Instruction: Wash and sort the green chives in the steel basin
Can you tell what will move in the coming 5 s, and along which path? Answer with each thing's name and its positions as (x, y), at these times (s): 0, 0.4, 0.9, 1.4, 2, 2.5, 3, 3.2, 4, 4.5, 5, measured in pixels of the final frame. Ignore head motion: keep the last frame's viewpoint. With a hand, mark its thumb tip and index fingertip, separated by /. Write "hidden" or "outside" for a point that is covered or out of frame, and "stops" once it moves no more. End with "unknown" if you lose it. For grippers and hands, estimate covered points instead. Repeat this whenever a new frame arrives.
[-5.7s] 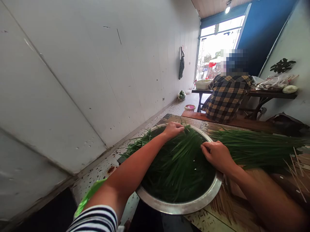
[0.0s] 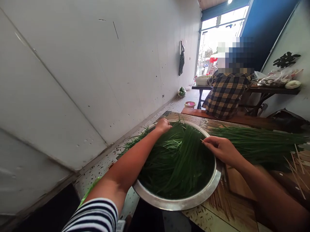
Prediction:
left hand: (172, 127)/(170, 127) (173, 125)/(173, 125) (180, 124)/(179, 124) (181, 124)/(181, 123) (180, 123)/(181, 121) (181, 124)/(183, 123) (183, 124)/(184, 124) (183, 123)/(184, 125) (183, 125)/(185, 125) (185, 126)/(187, 126) (179, 132)/(178, 132)

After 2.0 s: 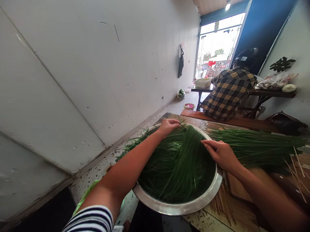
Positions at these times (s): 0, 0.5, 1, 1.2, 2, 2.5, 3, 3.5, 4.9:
left hand: (180, 125)/(181, 123) (181, 126)/(183, 125) (183, 126)/(184, 126) (183, 125)/(184, 127) (183, 127)/(185, 127) (185, 128)/(187, 128) (179, 134)/(178, 133) (181, 133)/(183, 133) (182, 127)/(183, 126)

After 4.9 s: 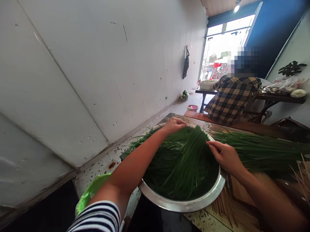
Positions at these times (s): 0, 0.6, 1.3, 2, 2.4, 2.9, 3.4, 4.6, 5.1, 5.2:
left hand: (185, 128)/(187, 127) (183, 132)/(181, 132) (183, 130)/(184, 130) (186, 128)/(185, 127) (187, 127)/(184, 125) (188, 125)/(186, 125) (188, 125)/(186, 122) (189, 126)/(188, 124) stops

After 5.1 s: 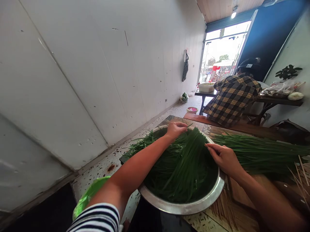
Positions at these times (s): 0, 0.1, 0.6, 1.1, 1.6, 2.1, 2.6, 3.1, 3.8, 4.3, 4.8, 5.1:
left hand: (188, 128)/(188, 126) (188, 128)/(188, 127) (187, 128)/(188, 127) (190, 129)/(191, 128) (179, 132)/(179, 132) (185, 129)/(186, 127) (188, 129)/(189, 127) (189, 131)/(190, 129) (178, 133)/(179, 132) (185, 128)/(185, 128) (187, 128)/(188, 127) (187, 129)/(188, 126)

